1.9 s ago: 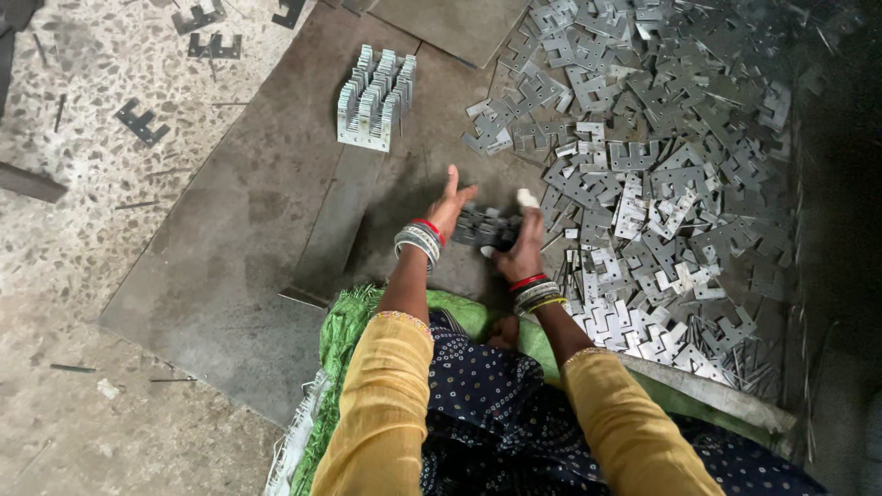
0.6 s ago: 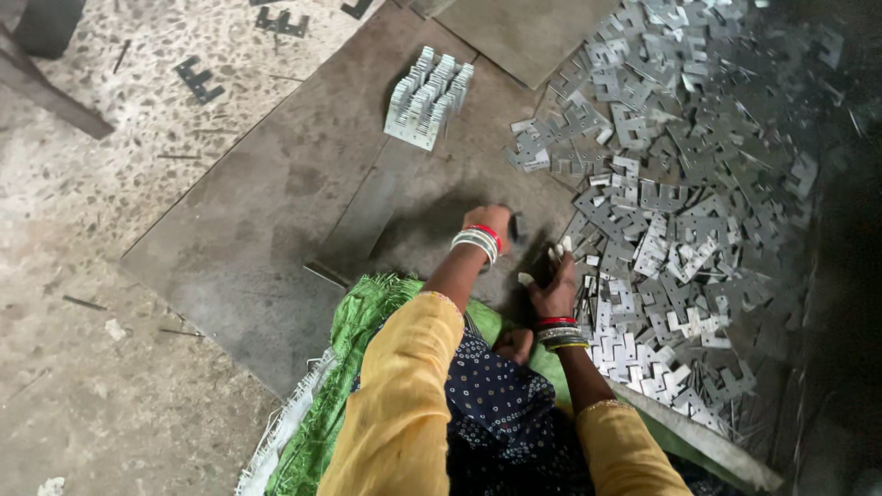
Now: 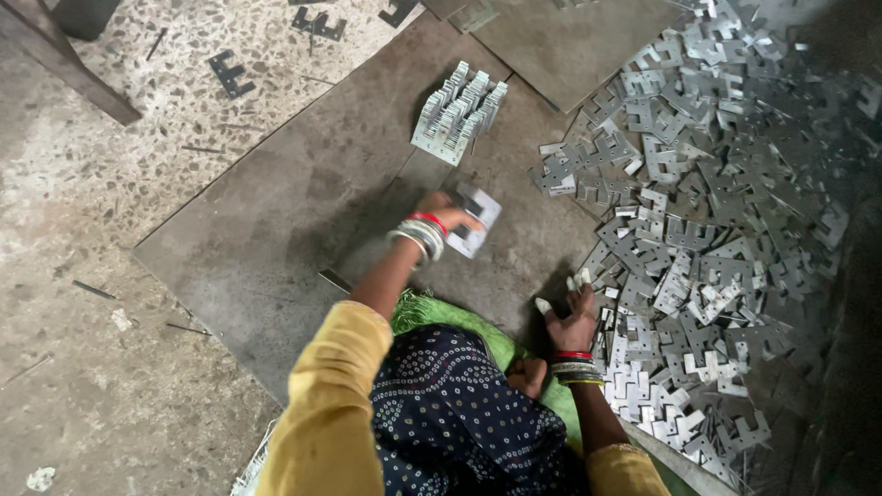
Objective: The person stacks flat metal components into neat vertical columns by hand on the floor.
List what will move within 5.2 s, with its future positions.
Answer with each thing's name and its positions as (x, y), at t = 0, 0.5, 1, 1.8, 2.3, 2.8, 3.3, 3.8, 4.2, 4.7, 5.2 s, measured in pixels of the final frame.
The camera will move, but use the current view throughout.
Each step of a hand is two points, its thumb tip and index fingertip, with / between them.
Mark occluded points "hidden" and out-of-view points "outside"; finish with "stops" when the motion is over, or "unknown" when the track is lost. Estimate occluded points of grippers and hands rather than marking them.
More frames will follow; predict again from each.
stack of E-shaped metal plates: (471, 220) (436, 155) (425, 166) stops
stack of E-shaped metal plates: hidden hidden hidden (524, 192) (526, 191) (526, 192) (534, 209) (527, 205) (536, 221) (537, 213) (547, 232)
left hand: (479, 227)/(471, 215) (426, 145)/(449, 126) (614, 243)/(599, 181) (547, 188)/(538, 183) (549, 187)/(541, 185) (548, 188)/(538, 188) (541, 177)/(532, 195) (525, 160)/(531, 174) (536, 173)/(536, 186) (545, 177)/(543, 189) (556, 187)/(569, 202)
right hand: (540, 302)/(584, 276) (540, 303)/(579, 282) (574, 296)/(599, 277) (570, 182)/(572, 151) (539, 256)/(538, 226) (550, 257)/(569, 243) (582, 220)/(587, 210) (530, 257)/(552, 241) (608, 226)/(603, 214) (604, 249)/(610, 235) (582, 288)/(600, 277)

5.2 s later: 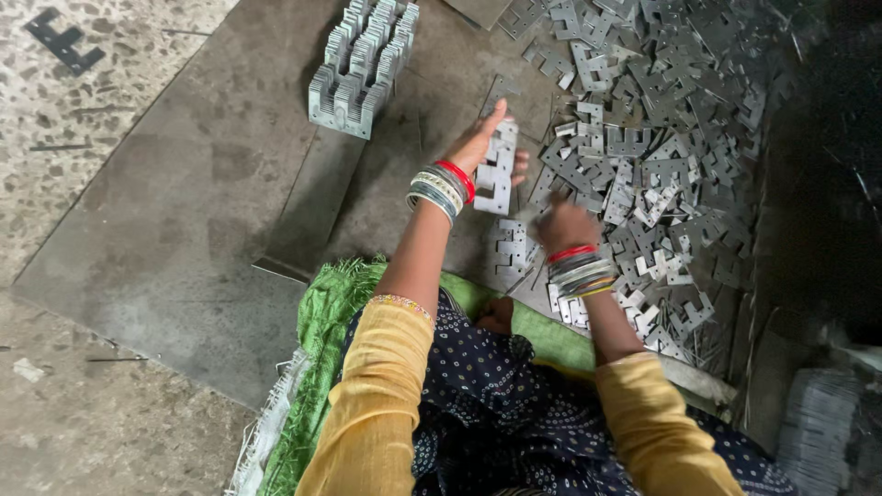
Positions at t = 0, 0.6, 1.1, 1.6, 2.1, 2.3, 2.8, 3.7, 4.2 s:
left hand: (500, 114)/(512, 128) (495, 127)/(488, 132) (502, 111)/(506, 136) (491, 100)/(520, 148) (488, 100)/(500, 113) (495, 101)/(500, 117) (493, 109)/(504, 135) (494, 96)/(516, 136) (482, 95)/(516, 141)
right hand: (537, 219)/(552, 205) (546, 216)/(560, 196) (530, 248)/(534, 222) (595, 167)/(617, 149) (554, 185)/(586, 173) (550, 181)/(580, 165) (543, 174)/(566, 157) (564, 205)/(577, 185) (529, 198)/(545, 174)

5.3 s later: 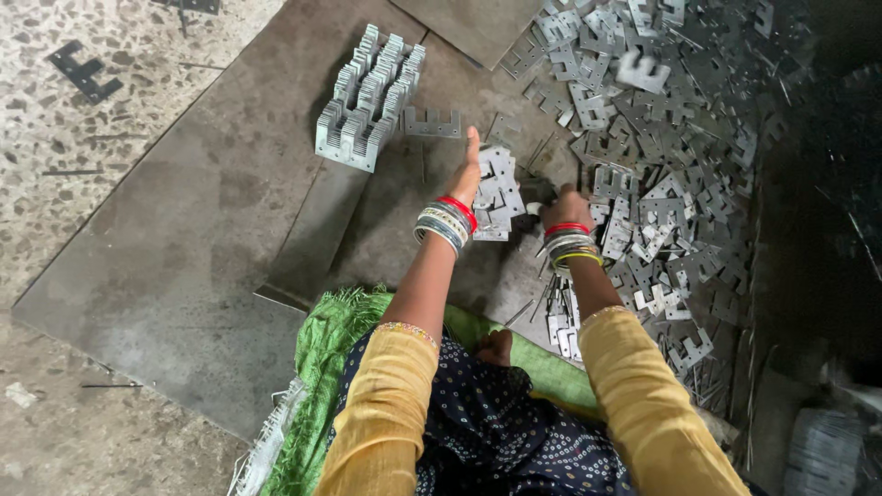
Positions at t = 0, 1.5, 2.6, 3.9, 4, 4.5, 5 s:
stack of E-shaped metal plates: (496, 193) (441, 145) (454, 169) (450, 154) (450, 156) (506, 209) (501, 216)
left hand: (469, 130)/(469, 149) (386, 89)/(438, 100) (423, 100)/(441, 107) (422, 96)/(444, 107) (424, 101)/(441, 111) (485, 216)/(487, 206) (540, 243)/(531, 223)
right hand: (537, 206)/(557, 189) (455, 127)/(466, 126) (532, 154)/(522, 117) (470, 154)/(470, 129) (423, 218)/(424, 200) (506, 251)/(538, 216) (489, 245)/(503, 225)

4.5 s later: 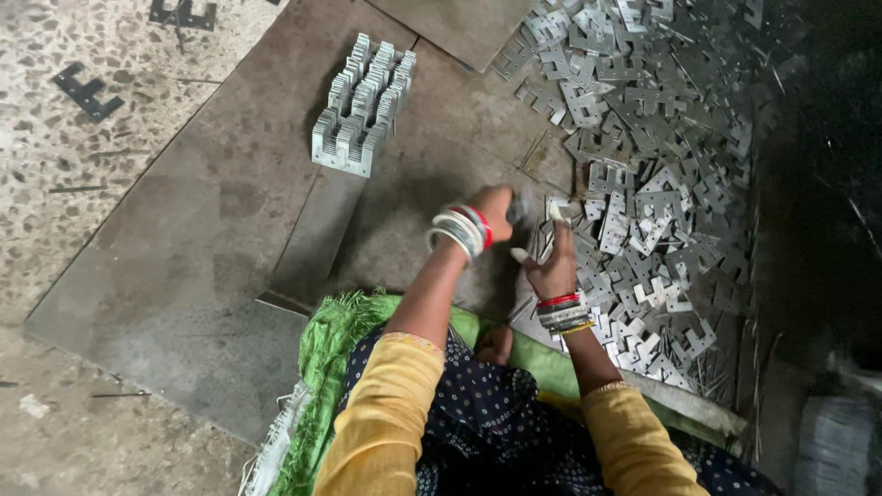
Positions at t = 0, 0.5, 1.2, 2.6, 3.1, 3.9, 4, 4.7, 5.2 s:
stack of E-shaped metal plates: (518, 212) (517, 219) (514, 230) (486, 237) (373, 177) (361, 173) stops
left hand: (497, 219)/(499, 209) (550, 245)/(542, 226) (773, 358)/(781, 314) (466, 249)/(473, 225) (357, 185)/(363, 161) (540, 204)/(535, 212) (525, 189)/(529, 207) (517, 187)/(525, 179) (515, 169)/(534, 178)
right hand: (518, 254)/(550, 219) (501, 248)/(515, 228) (517, 245)/(530, 212) (501, 268)/(518, 226) (622, 303)/(638, 278) (577, 242)/(589, 241) (581, 236)/(582, 233) (592, 215)/(595, 201) (579, 211)/(592, 199)

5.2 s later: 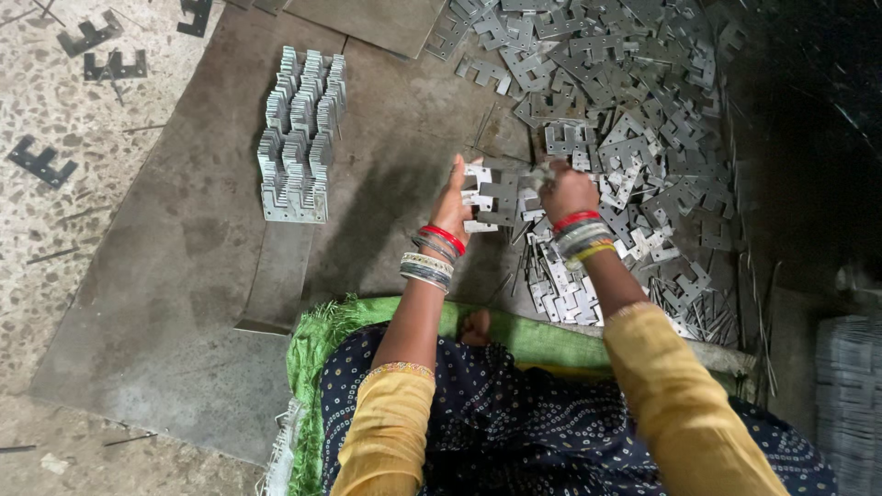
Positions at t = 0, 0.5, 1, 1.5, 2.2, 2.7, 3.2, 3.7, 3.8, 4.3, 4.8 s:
stack of E-shaped metal plates: (478, 197) (475, 181) (486, 185) (482, 204) (501, 222) (497, 226) (501, 230) (495, 228) (493, 229) (492, 230) (508, 233)
left hand: (457, 158)/(484, 160) (472, 174)/(470, 162) (486, 182)/(486, 164) (456, 160)/(505, 175) (485, 194)/(493, 181) (493, 195)/(495, 192) (482, 189)/(504, 191) (476, 190)/(493, 192) (477, 190)/(492, 193) (484, 197)/(486, 202) (495, 196)/(514, 203)
right hand: (537, 184)/(549, 169) (501, 202)/(512, 195) (548, 190)/(545, 174) (569, 204)/(554, 198) (570, 226)/(575, 210) (576, 214)/(575, 201) (553, 251)/(559, 233) (553, 252)/(541, 226) (559, 240)/(551, 211) (565, 244)/(551, 223) (557, 240)/(539, 220)

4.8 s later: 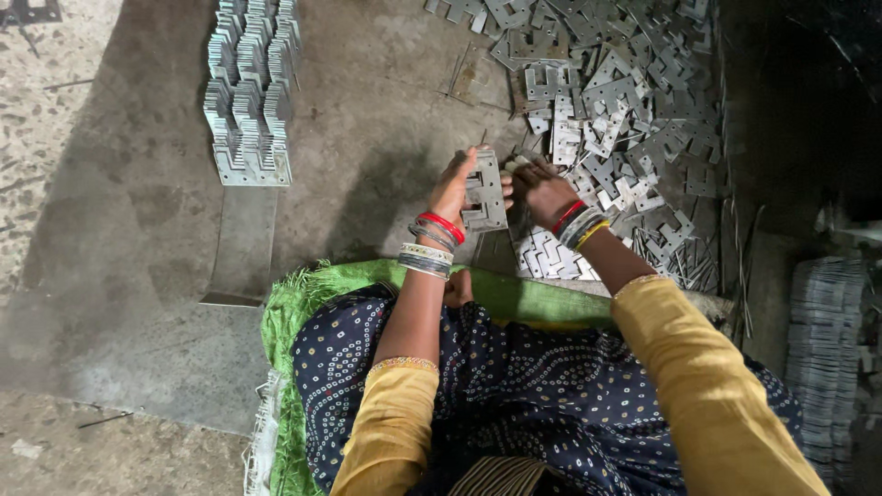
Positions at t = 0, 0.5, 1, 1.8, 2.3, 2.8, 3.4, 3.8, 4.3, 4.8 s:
left hand: (467, 150)/(488, 157) (459, 150)/(462, 156) (470, 150)/(471, 158) (448, 137)/(505, 155) (453, 152)/(491, 142) (441, 152)/(464, 146) (458, 148)/(491, 165) (466, 153)/(492, 154) (459, 143)/(470, 155) (445, 145)/(471, 147)
right hand: (533, 196)/(514, 175) (553, 172)/(538, 158) (556, 155)/(552, 147) (547, 180)/(525, 164) (642, 226)/(638, 205) (574, 184)/(586, 160) (567, 201)/(562, 177) (548, 145)/(562, 133) (540, 156)/(535, 146) (520, 165)/(525, 147)

